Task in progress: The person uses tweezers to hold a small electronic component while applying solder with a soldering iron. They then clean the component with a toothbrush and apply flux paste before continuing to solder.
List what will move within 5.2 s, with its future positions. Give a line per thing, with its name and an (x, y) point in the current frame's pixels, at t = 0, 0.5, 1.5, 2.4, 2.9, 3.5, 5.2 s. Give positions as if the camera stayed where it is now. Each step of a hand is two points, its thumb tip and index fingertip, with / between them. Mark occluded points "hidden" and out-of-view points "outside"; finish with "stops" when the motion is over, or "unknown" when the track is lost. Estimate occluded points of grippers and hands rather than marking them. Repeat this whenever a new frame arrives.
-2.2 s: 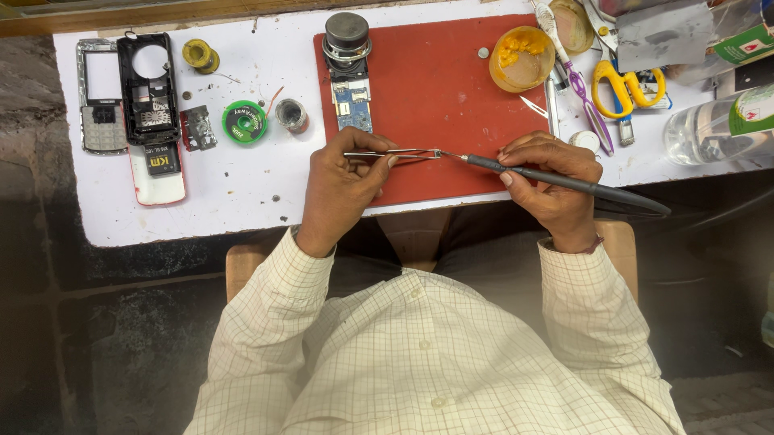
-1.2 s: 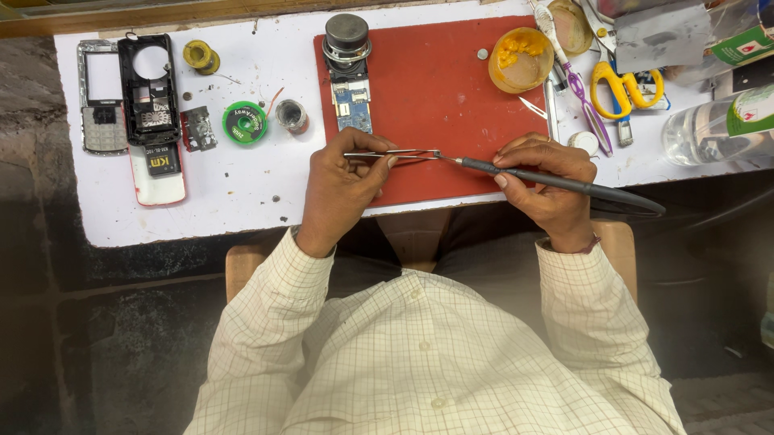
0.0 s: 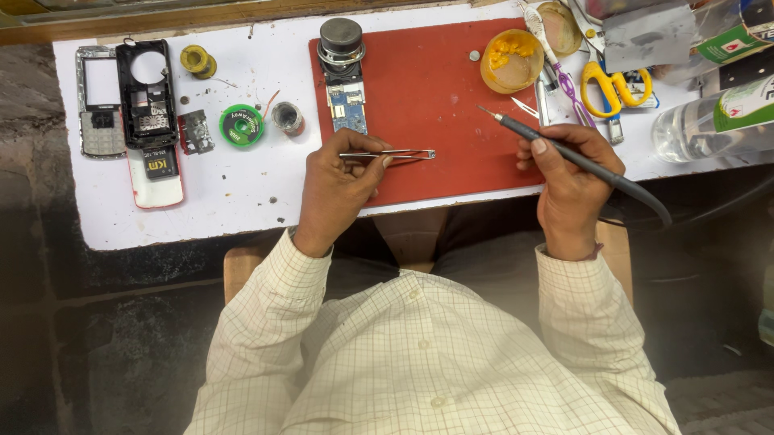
dark gray soldering iron: (559, 149) (499, 113) (480, 93) (483, 120) (514, 133) (511, 119) (487, 121)
right hand: (541, 141)/(548, 131) (509, 112)/(483, 108) (479, 106)/(479, 84) (488, 126)/(481, 109) (517, 137)/(513, 122) (513, 130)/(510, 113) unknown

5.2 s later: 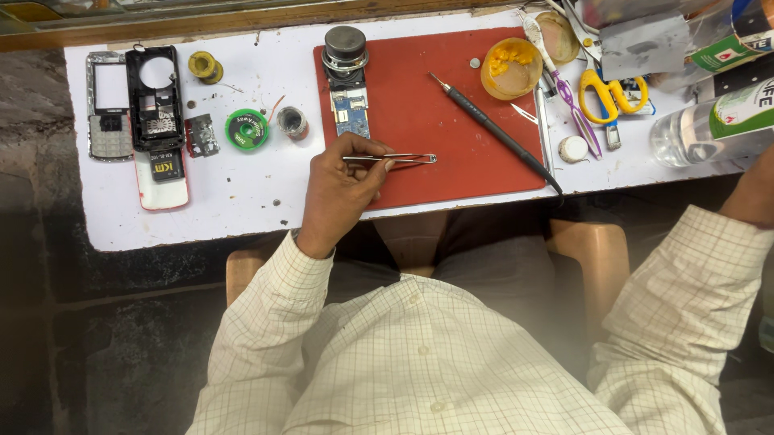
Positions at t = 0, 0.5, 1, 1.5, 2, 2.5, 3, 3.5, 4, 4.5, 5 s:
clear spray bottle with green and white label: hidden (573, 236) (477, 265) (482, 257) (709, 156) (711, 141) (708, 124) stops
purple and white toothbrush: (562, 88) (562, 88) (562, 88) (562, 88) (562, 88) (562, 88) (562, 88) (562, 88) (565, 89) (488, 204) (464, 200)

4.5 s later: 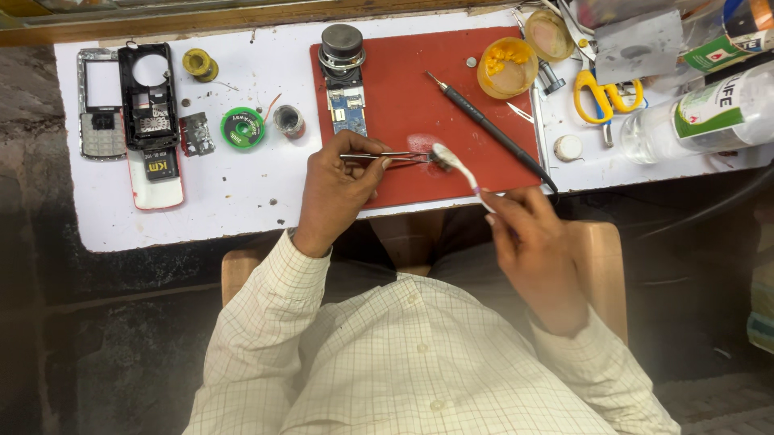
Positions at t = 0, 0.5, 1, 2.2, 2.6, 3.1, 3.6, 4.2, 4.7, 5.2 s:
purple and white toothbrush: (486, 201) (462, 197) (463, 205) (460, 200) (461, 199) (467, 211) (483, 226) (507, 192) (499, 190) (609, 181)
right hand: (489, 214)/(483, 190) (474, 226)/(462, 200) (473, 231)/(462, 203) (471, 230)/(459, 202) (471, 229)/(459, 203) (477, 233)/(463, 206) (493, 248)/(481, 222) (514, 210)/(508, 187) (503, 208)/(495, 187) (596, 205)/(606, 188)

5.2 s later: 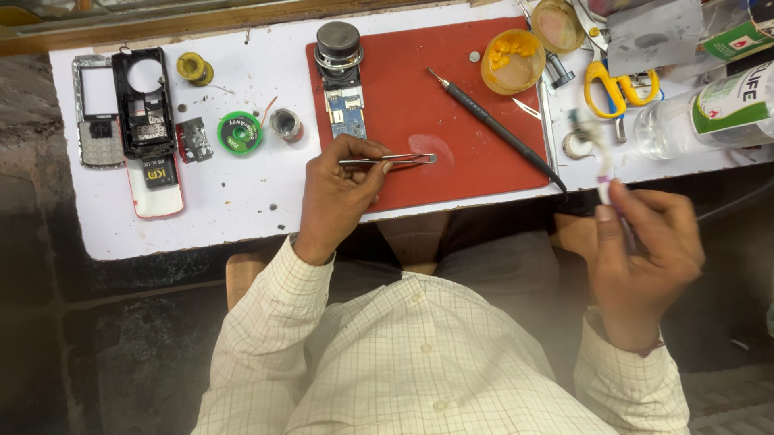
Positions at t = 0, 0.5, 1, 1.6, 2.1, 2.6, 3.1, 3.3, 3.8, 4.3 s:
purple and white toothbrush: (606, 186) (639, 179) (641, 174) (625, 106) (601, 101) (550, 108) stops
right hand: (598, 207)/(609, 189) (627, 201)/(641, 185) (631, 197)/(643, 179) (619, 134)/(625, 115) (595, 120)/(603, 110) (524, 118)/(539, 114) (529, 119)/(537, 116) (547, 107)/(546, 87) (352, 104)/(341, 94) (536, 60)/(528, 52)

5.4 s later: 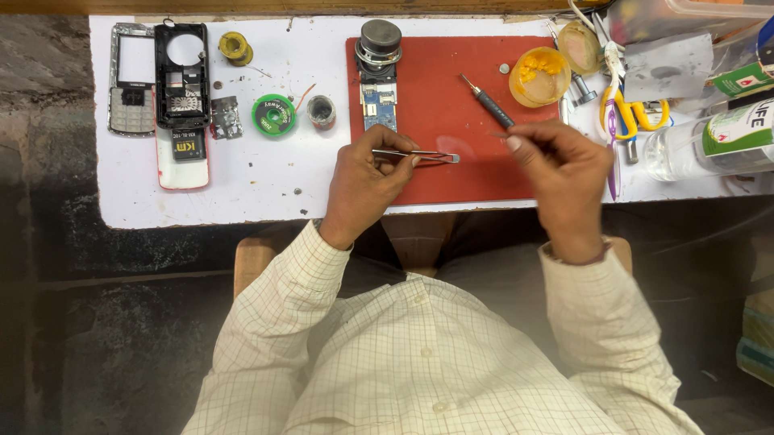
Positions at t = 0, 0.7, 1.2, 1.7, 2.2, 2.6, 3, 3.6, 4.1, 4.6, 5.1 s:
right hand: (510, 142)/(514, 130) (476, 164)/(477, 157) (476, 163)/(476, 159) (477, 164)/(477, 159) (479, 161)/(477, 157) (480, 166)/(478, 160) (478, 166)/(475, 158) (480, 163)/(478, 155) stops

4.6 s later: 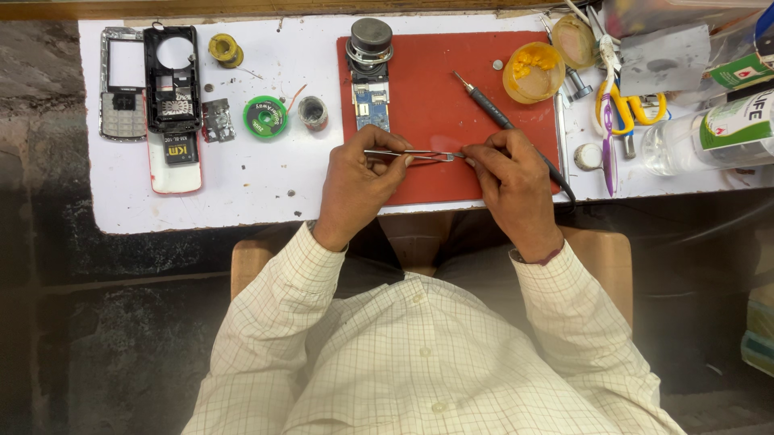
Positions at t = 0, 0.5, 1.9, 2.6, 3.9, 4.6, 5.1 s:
metal tweezers: (408, 153) (408, 154) (407, 154) (409, 154) (388, 151) stops
small steel scalpel blade: (461, 155) (461, 159) (460, 159) (459, 161) hidden (296, 99) (297, 102)
right hand: (471, 160)/(468, 148) (473, 162)/(468, 151) (475, 163)/(470, 152) (473, 166)/(465, 154) (325, 109)/(328, 104) (327, 104)/(332, 104) (325, 95)/(326, 92)

